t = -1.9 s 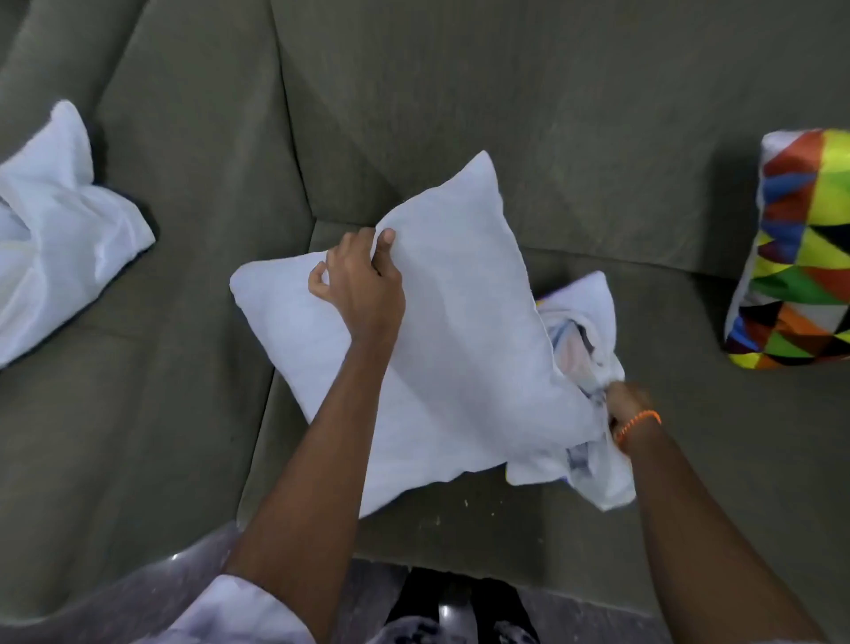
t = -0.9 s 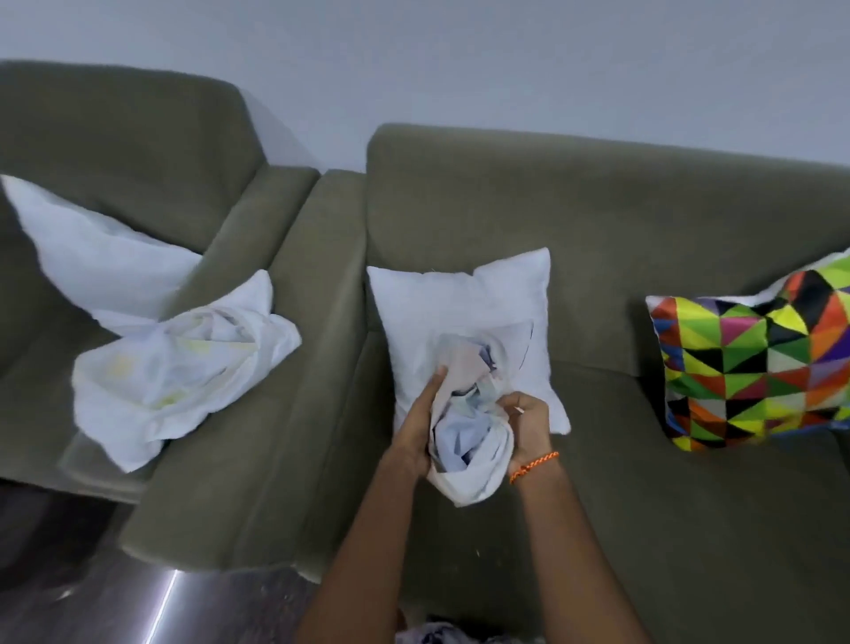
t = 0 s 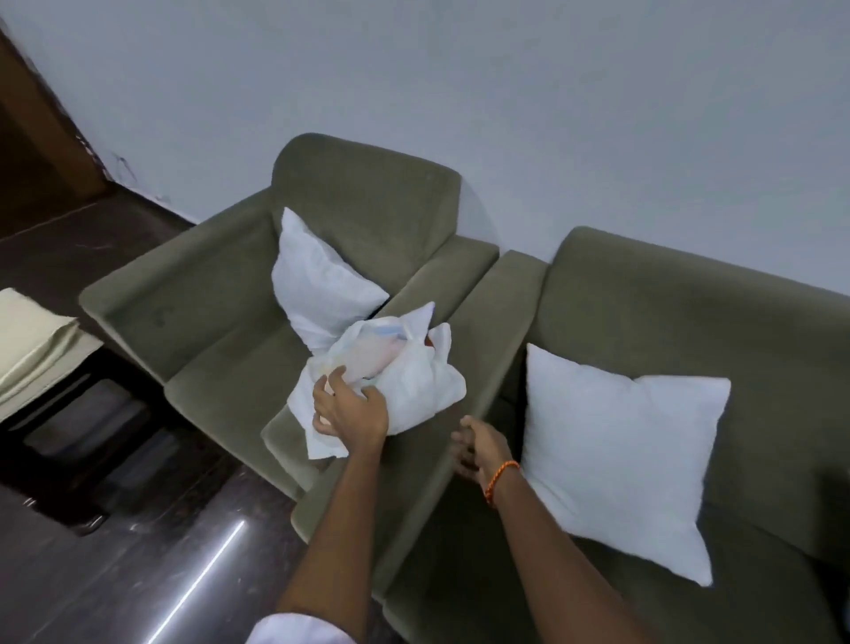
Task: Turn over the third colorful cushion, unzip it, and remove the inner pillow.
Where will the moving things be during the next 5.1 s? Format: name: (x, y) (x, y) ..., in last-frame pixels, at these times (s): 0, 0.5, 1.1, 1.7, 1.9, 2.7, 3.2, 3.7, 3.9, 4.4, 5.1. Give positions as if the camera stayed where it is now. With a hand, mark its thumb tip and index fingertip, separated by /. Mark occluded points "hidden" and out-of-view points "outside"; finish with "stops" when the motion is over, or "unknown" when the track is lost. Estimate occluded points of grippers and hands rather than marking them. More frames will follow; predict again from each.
colorful cushion cover with white back: (388, 369) (364, 360) (364, 360) (364, 360) (364, 360) hidden hidden hidden hidden hidden hidden
left hand: (365, 392)/(345, 372) (761, 459)/(779, 469) outside outside outside outside outside outside outside outside outside
right hand: (461, 419)/(453, 425) (796, 506)/(778, 492) outside outside outside outside outside outside outside outside outside

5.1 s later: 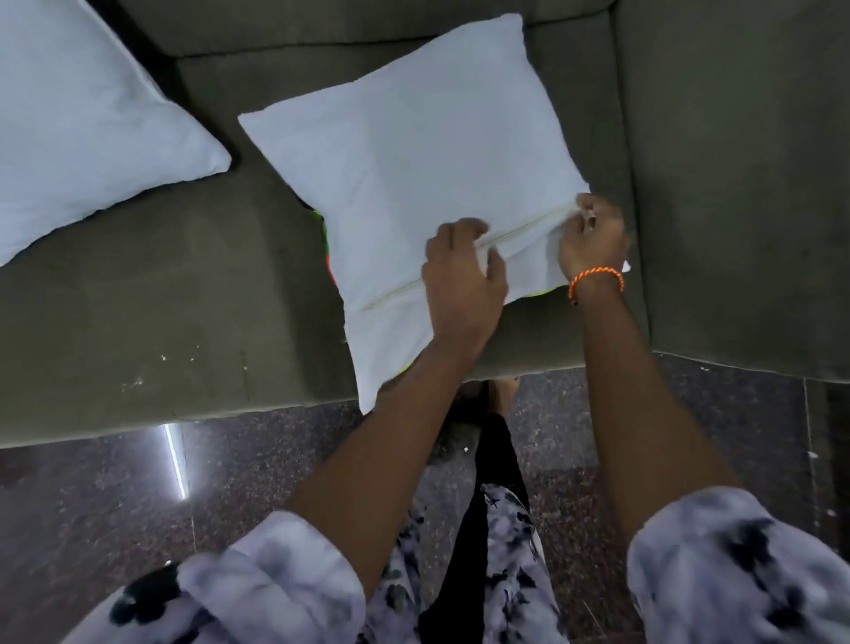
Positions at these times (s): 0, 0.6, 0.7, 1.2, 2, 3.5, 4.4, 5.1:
colorful cushion cover with white back: (432, 199) (467, 182) (470, 183) (461, 182) (448, 191) (426, 183) (433, 186) (416, 230)
white inner pillow: hidden hidden hidden hidden hidden (413, 249) (450, 295) (426, 355)
left hand: (493, 248)/(488, 228) (593, 185)/(564, 211) (589, 193)/(569, 215) (572, 213)/(565, 235) (386, 295)/(384, 311) (362, 295)/(336, 278) (494, 258)/(484, 271) (464, 335)/(453, 342)
right hand: (576, 216)/(576, 202) (594, 203)/(626, 199) (587, 216)/(618, 200) (569, 210)/(570, 202) (469, 293)/(464, 290) (442, 206)/(419, 200) (530, 277)/(559, 259) (538, 259)/(527, 237)

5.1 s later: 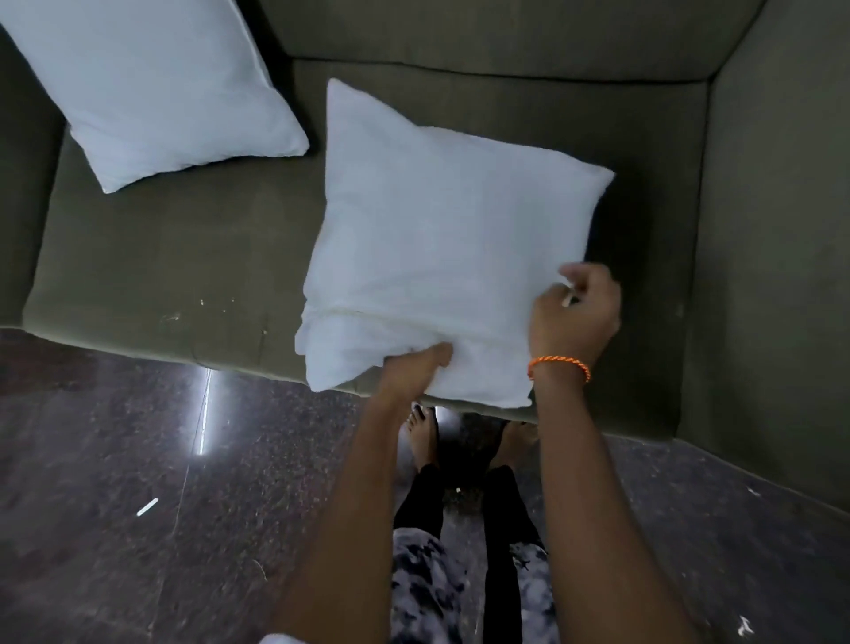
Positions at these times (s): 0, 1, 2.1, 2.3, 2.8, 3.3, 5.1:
colorful cushion cover with white back: (445, 232) (578, 219) (565, 222) (552, 225) (539, 208) (577, 222) hidden
white inner pillow: (425, 359) (412, 289) (394, 265) (398, 267) (403, 265) (424, 303) outside
left hand: (466, 349)/(456, 356) (351, 228)/(344, 226) (473, 320)/(416, 313) (468, 321)/(421, 302) (402, 307)/(360, 281) (392, 166)/(386, 174) outside
right hand: (562, 294)/(557, 269) (395, 185)/(397, 174) (551, 357)/(550, 346) (545, 355)/(538, 357) (604, 317)/(599, 317) (437, 152)/(453, 121) unknown

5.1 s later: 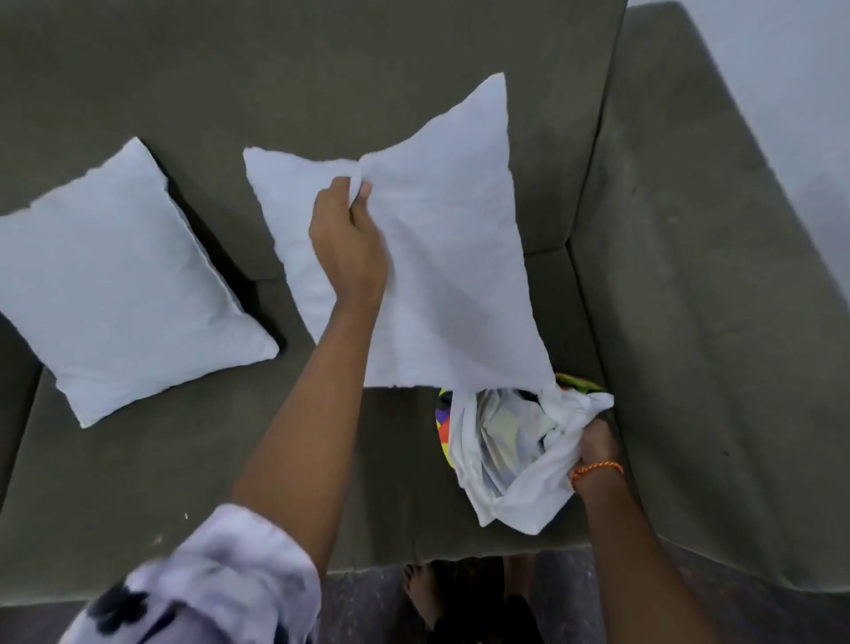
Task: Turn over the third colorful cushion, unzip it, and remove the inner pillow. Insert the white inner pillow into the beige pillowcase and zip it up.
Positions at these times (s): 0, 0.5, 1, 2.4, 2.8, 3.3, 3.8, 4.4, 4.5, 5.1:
colorful cushion cover with white back: hidden hidden (660, 303) (689, 292) (689, 292) hidden hidden hidden hidden hidden
left hand: (356, 183)/(365, 209) (484, 281)/(448, 300) (835, 245)/(770, 235) (531, 334)/(535, 336) (101, 576)/(134, 594) outside outside outside outside outside

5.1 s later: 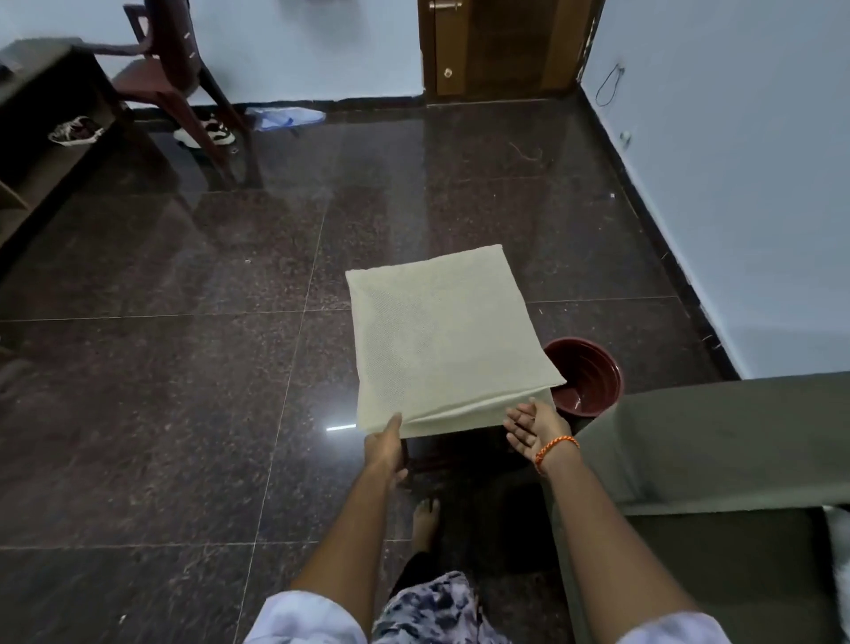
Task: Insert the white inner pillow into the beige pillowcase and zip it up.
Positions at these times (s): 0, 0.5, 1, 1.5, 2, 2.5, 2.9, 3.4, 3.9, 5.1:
beige pillowcase: (445, 332) (441, 327) (472, 275) (630, 298) outside outside outside outside outside outside
left hand: (399, 412)/(397, 434) (386, 388)/(375, 404) (400, 247)/(407, 233) (527, 160)/(528, 165) outside outside outside outside outside outside
right hand: (529, 401)/(513, 407) (506, 367)/(508, 382) (545, 292)/(552, 286) outside outside outside outside outside outside outside

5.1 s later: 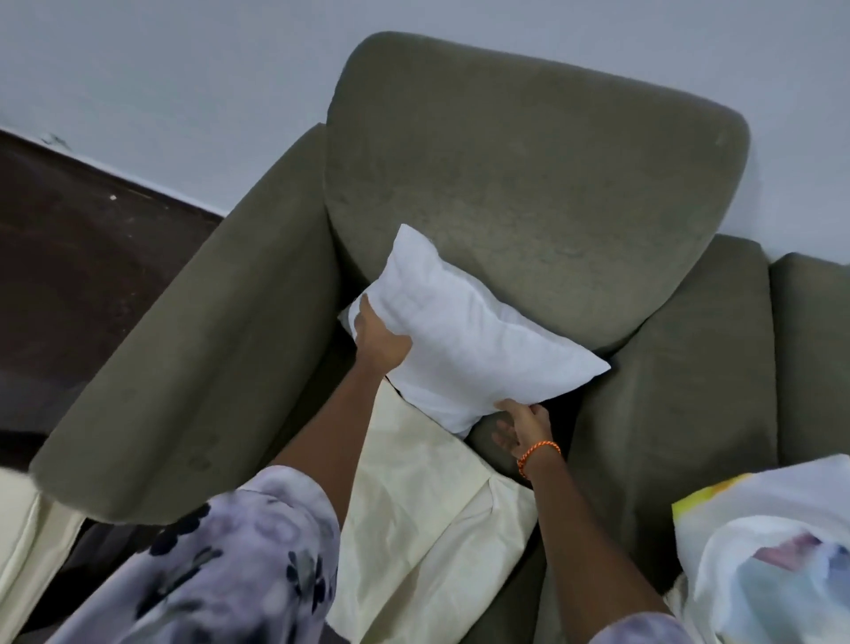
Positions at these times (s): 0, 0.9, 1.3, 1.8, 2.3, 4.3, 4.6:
beige pillowcase: (418, 518) (418, 518) (418, 518) (418, 518) (418, 518) (349, 505) (364, 481)
white inner pillow: (458, 339) (434, 318) (387, 498) outside outside outside outside
left hand: (406, 335)/(368, 299) (365, 267)/(368, 273) (348, 376)/(321, 353) (372, 614)/(301, 502) outside/(350, 596) (354, 587)/(356, 538) (376, 566)/(375, 542)
right hand: (495, 405)/(511, 402) (516, 352)/(548, 344) (512, 393)/(577, 384) (482, 617)/(585, 511) outside/(473, 602) (390, 640)/outside (399, 623)/(401, 627)

